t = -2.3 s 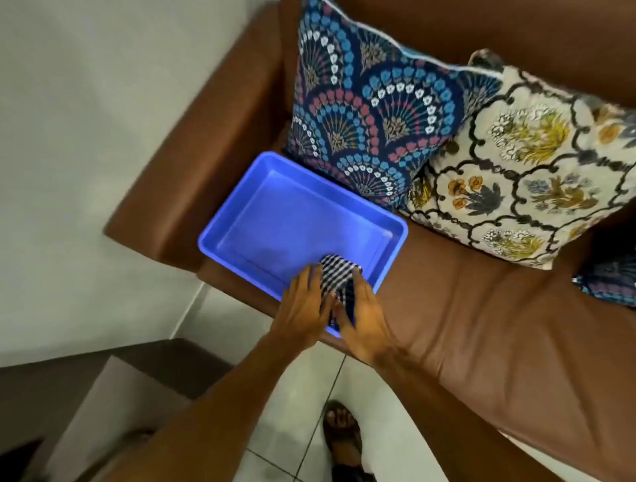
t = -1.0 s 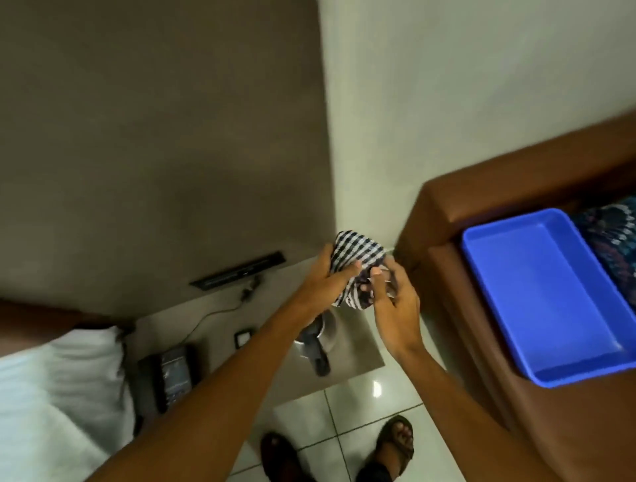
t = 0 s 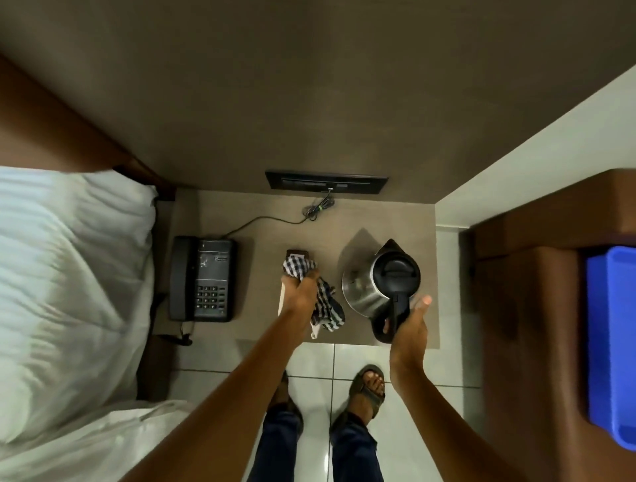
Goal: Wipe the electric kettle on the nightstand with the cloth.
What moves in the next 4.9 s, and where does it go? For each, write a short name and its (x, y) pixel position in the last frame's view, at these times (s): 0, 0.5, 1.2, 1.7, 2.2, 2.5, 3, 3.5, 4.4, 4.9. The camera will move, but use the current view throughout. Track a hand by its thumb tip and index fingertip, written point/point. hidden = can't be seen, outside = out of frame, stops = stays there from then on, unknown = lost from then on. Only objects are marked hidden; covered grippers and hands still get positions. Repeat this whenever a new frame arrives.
black and white checkered cloth: (314, 288) (356, 264) (368, 274) (350, 248) (353, 216) (346, 250) (352, 250) (389, 232) (301, 254) (270, 283)
steel electric kettle: (383, 284) (403, 280) (399, 274) (394, 264) (375, 274) (395, 261) (398, 245) (382, 260) (390, 278) (386, 280)
left hand: (317, 270)/(301, 271) (350, 289)/(357, 253) (390, 315)/(408, 289) (356, 282)/(372, 256) (362, 234)/(380, 216) (357, 290)/(377, 266) (369, 290)/(391, 269) (408, 272)/(426, 260) (294, 245)/(281, 231) (267, 267)/(258, 257)
right hand: (425, 300)/(389, 303) (463, 304)/(431, 308) (463, 295)/(433, 313) (457, 280)/(421, 297) (445, 287)/(407, 308) (464, 281)/(427, 301) (465, 272)/(426, 285) (457, 274)/(415, 274) (447, 289)/(414, 308) (418, 295)/(400, 294)

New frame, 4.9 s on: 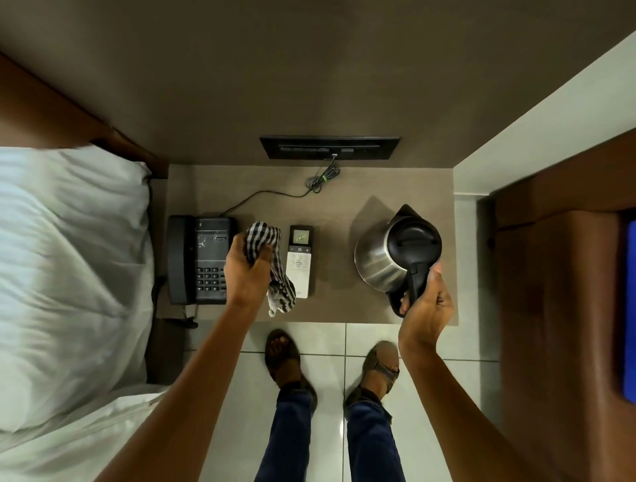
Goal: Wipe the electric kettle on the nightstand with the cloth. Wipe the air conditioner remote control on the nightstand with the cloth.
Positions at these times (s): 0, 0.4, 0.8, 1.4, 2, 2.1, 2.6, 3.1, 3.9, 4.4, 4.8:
black and white checkered cloth: (270, 262) (260, 273) (253, 262) (250, 237) (260, 241) (263, 247) (292, 274) (285, 237) (317, 259) (221, 251) (193, 261)
white and black air conditioner remote: (299, 261) (299, 261) (299, 261) (293, 261) (301, 224) (302, 228) (305, 232) (305, 226) (322, 228) (310, 249) (307, 252)
left hand: (266, 245)/(256, 235) (258, 258)/(250, 247) (251, 246)/(244, 238) (252, 234)/(252, 222) (284, 270)/(297, 239) (281, 274)/(293, 245) (297, 300)/(303, 266) (301, 260)/(308, 229) (316, 269)/(327, 253) (211, 233)/(220, 228) (179, 244)/(189, 240)
right hand: (435, 270)/(414, 269) (430, 289)/(404, 287) (298, 276)/(317, 274) (273, 268)/(290, 250) (318, 219)/(288, 219) (320, 223)/(290, 223) (320, 221)/(287, 234) (318, 232)/(291, 232) (339, 225)/(305, 232) (325, 236)/(302, 247) (315, 245)/(314, 248)

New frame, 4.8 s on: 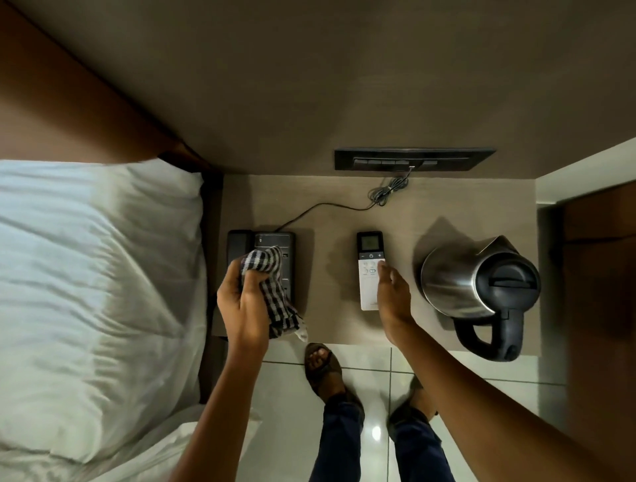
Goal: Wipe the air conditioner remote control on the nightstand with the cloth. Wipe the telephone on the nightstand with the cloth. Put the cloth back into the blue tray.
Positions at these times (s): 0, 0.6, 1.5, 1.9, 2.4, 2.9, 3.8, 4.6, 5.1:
black and white checkered cloth: (271, 288) (260, 284) (259, 301) (251, 282) (255, 267) (253, 242) (281, 301) outside outside
left hand: (256, 270)/(267, 265) (240, 269)/(248, 259) (263, 324)/(269, 296) (266, 307)/(275, 271) (271, 290)/(283, 265) (266, 261)/(282, 235) (267, 288)/(276, 277) outside outside
right hand: (384, 264)/(379, 265) (378, 281)/(381, 279) (290, 256)/(298, 244) (292, 257)/(298, 246) (294, 260)/(300, 251) (295, 264)/(297, 256) (317, 275)/(314, 264) outside outside

